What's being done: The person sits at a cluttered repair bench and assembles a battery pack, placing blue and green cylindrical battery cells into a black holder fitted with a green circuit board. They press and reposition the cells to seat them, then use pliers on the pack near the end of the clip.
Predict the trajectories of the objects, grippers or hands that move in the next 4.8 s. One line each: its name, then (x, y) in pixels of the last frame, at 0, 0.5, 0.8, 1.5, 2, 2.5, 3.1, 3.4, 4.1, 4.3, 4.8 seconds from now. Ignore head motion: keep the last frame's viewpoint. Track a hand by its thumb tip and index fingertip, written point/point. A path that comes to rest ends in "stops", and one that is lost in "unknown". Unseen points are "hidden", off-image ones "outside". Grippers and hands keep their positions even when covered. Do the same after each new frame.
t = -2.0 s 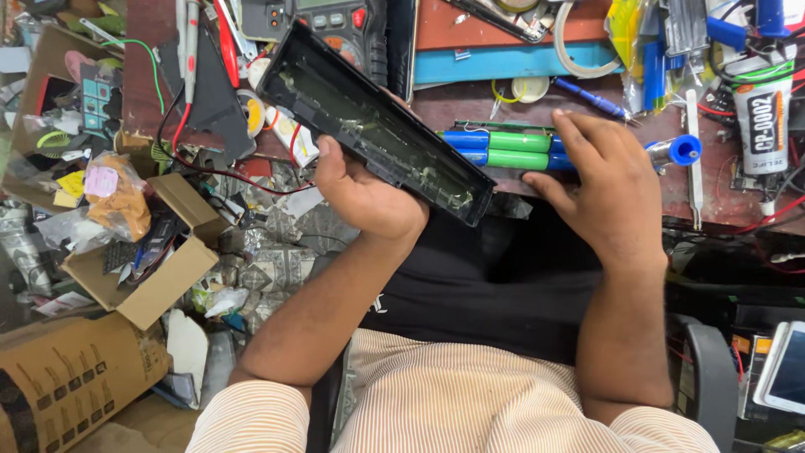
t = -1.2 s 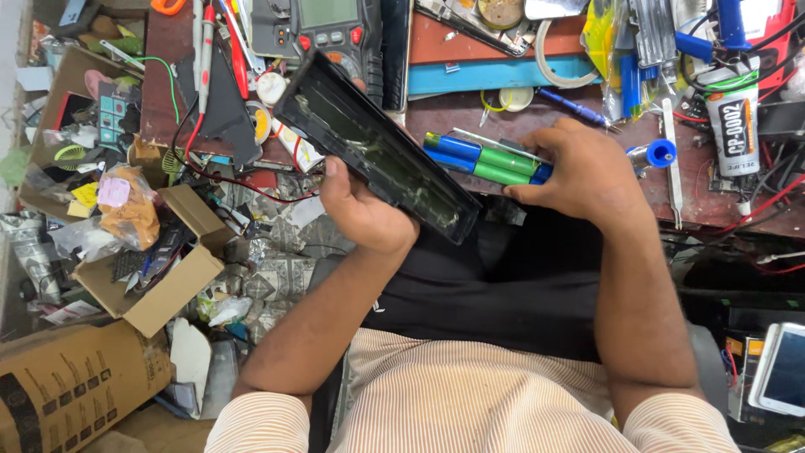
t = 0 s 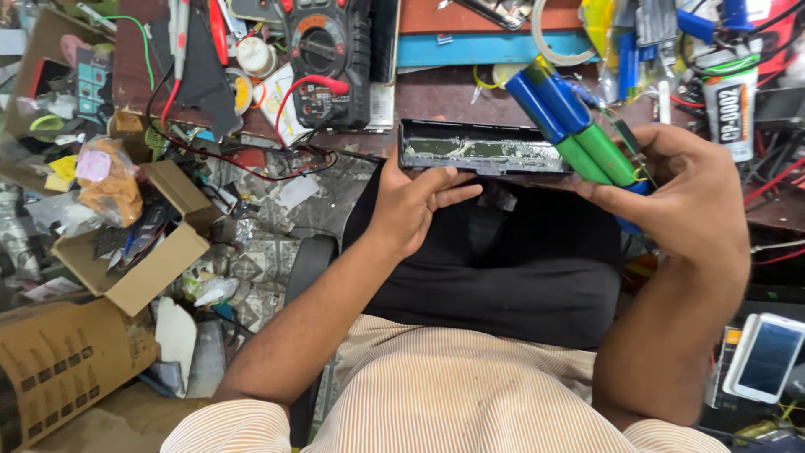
long black plastic battery holder: (503, 151) (485, 138) (491, 133) stops
blue and green battery cell pack with circuit board: (594, 154) (519, 138) (494, 129) (482, 135) (506, 141) (483, 292) (482, 317) (483, 319) (494, 265) (505, 192) (492, 137)
left hand: (449, 171)/(442, 126) (428, 137)/(407, 177) (417, 155)/(379, 142) (421, 154)/(423, 128) (436, 161)/(444, 121) (465, 267)/(448, 286) (467, 309)/(452, 301) (470, 317)/(453, 303) (471, 261)/(466, 243) (467, 187)/(462, 165) (464, 125)/(453, 107)
right hand: (587, 191)/(602, 149) (525, 170)/(541, 122) (513, 145)/(513, 114) (505, 148)/(492, 136) (526, 167)/(507, 127) (508, 309)/(479, 259) (510, 344)/(505, 289) (524, 333)/(512, 309) (550, 273)/(537, 250) (568, 199)/(559, 174) (549, 144)/(545, 125)

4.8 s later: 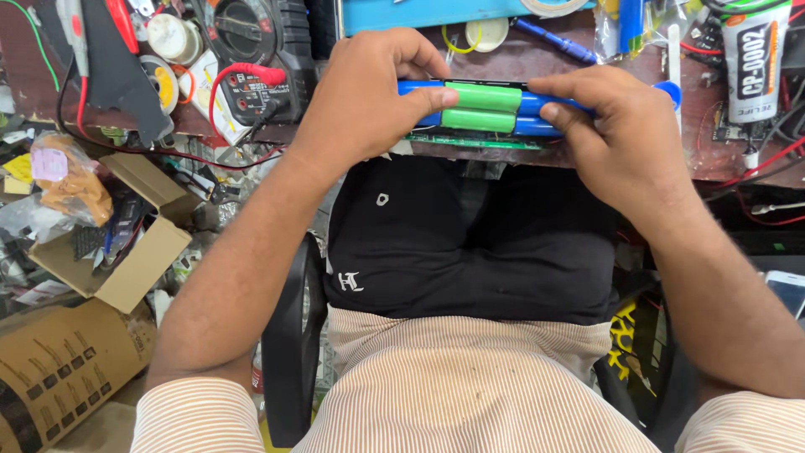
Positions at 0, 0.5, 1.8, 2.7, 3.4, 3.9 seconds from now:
blue and green battery cell pack with circuit board: (482, 108) (478, 108) (482, 94) (483, 87) (481, 93) (477, 95)
left hand: (449, 97)/(434, 76) (451, 101)/(438, 79) (456, 83)/(459, 40) (461, 82)/(460, 37) (457, 83)/(458, 42) (460, 87)/(462, 48)
right hand: (548, 111)/(542, 89) (541, 107)/(536, 85) (546, 95)/(543, 80) (547, 88)/(543, 72) (551, 91)/(541, 75) (569, 89)/(558, 68)

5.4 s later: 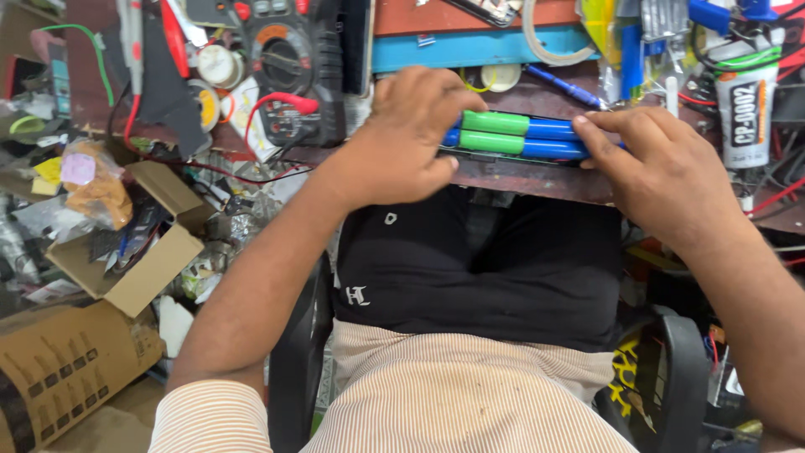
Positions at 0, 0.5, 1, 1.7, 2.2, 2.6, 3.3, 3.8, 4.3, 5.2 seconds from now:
long black plastic battery holder: (493, 138) (493, 134) (475, 164) (475, 171) (475, 172) (474, 172) (474, 169) (480, 163) stops
blue and green battery cell pack with circuit board: (493, 132) (493, 127) (476, 159) (475, 168) (475, 170) (474, 168) (479, 163) (485, 158) (484, 166) (484, 177)
left hand: (446, 159)/(480, 106) (486, 171)/(475, 91) (474, 201)/(460, 118) (461, 210)/(458, 131) (469, 211)/(457, 133) (458, 207)/(454, 131) (460, 202)/(455, 128) (467, 194)/(465, 123) (467, 183)/(470, 128) (465, 197)/(472, 135)
right hand: (604, 163)/(576, 122) (595, 154)/(572, 117) (551, 223)/(548, 188) (566, 210)/(557, 197) (572, 209)/(559, 198) (587, 215)/(561, 202) (590, 191)/(587, 185) (600, 183)/(601, 175) (597, 186)/(596, 181) (591, 203)/(594, 194)

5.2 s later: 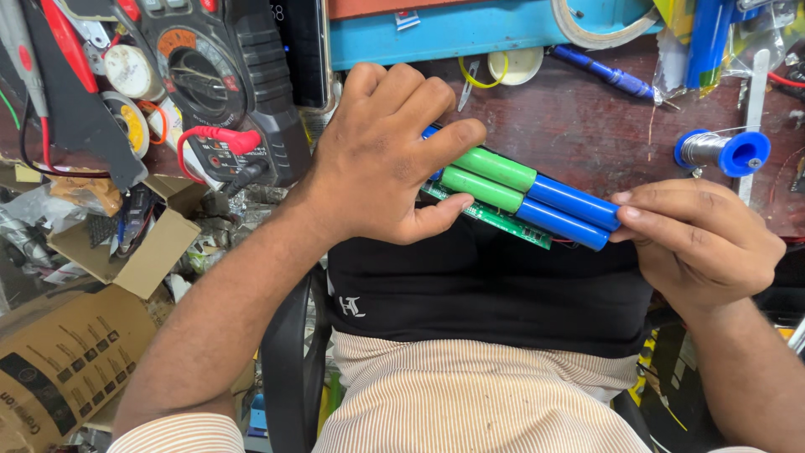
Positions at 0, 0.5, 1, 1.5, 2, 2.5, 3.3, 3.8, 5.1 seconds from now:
long black plastic battery holder: (484, 180) (484, 180) (484, 180) (484, 180) (487, 164) (491, 169) (514, 178) stops
blue and green battery cell pack with circuit board: (488, 180) (489, 181) (490, 177) (494, 166) (490, 150) (494, 145) (507, 136) (523, 134) (504, 197)
left hand: (466, 205)/(473, 133) (465, 206)/(464, 136) (469, 202)/(473, 130) (473, 190)/(474, 121) (480, 207)/(462, 168) (488, 191)/(458, 155) (490, 161)/(466, 133) (515, 167)/(487, 143) (490, 216)/(477, 224)
right hand: (619, 206)/(624, 202) (621, 201)/(623, 202) (636, 208)/(627, 215) (612, 229)/(621, 206) (584, 210)/(602, 182) (593, 192)/(611, 170) (649, 156)/(688, 116) (657, 161)/(686, 136) (620, 257)/(616, 265)

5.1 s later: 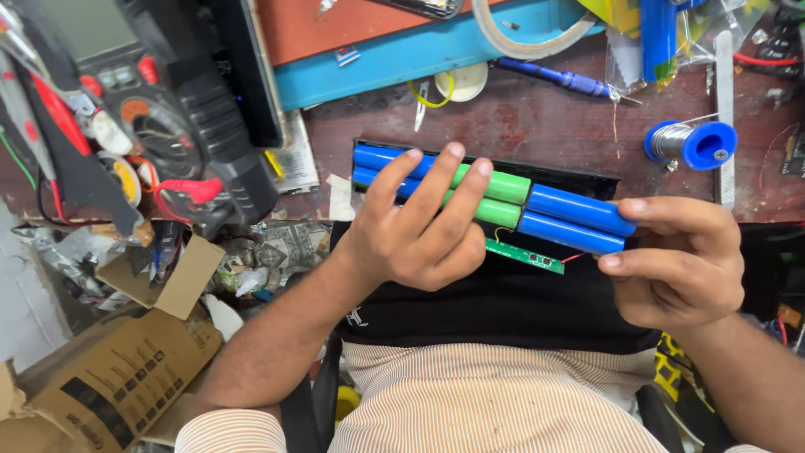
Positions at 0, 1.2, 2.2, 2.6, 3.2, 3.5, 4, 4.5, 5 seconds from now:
blue and green battery cell pack with circuit board: (485, 196) (464, 232) (471, 197) (475, 176) (486, 159) (491, 156) stops
left hand: (468, 219)/(456, 228) (456, 211)/(442, 250) (446, 229)/(443, 247) (462, 203)/(450, 227) (479, 181)/(466, 195) (483, 182)/(471, 194) (485, 184)/(472, 192) (485, 193)/(469, 199) (484, 187)/(473, 200)
right hand: (616, 245)/(610, 254) (583, 248)/(580, 255) (580, 245)/(601, 234) (630, 225)/(661, 209) (573, 199)/(542, 175) (563, 191)/(547, 178) (588, 188)/(560, 173) (563, 197)/(557, 174) (575, 188)/(555, 184)

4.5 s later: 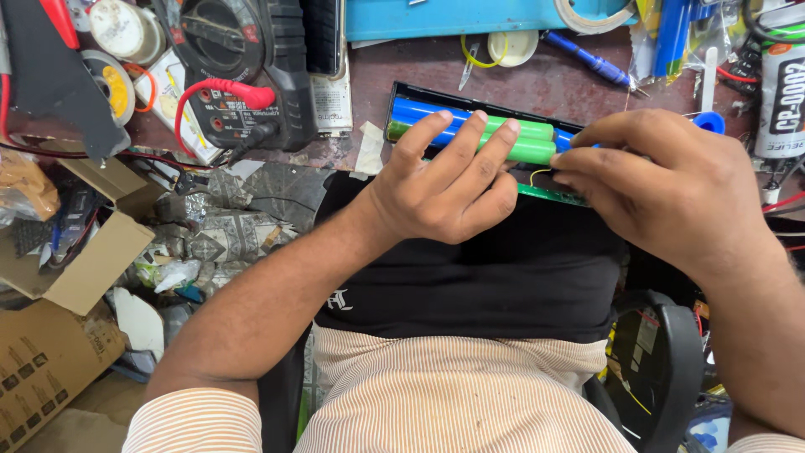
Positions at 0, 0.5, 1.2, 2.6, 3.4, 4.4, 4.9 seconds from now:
blue and green battery cell pack with circuit board: (513, 141) (510, 141) (509, 140) (501, 146) (506, 148) (486, 142) (485, 141)
left hand: (501, 174)/(481, 180) (500, 168)/(486, 181) (503, 160)/(478, 157) (402, 186)/(409, 161) (478, 182)/(476, 162) (510, 187)/(501, 195) (508, 179)/(509, 168)
right hand: (568, 184)/(571, 159) (576, 179)/(564, 170) (574, 214)/(600, 166) (534, 214)/(570, 186) (607, 229)/(629, 214) (546, 178)/(558, 156) (533, 176)/(550, 151)

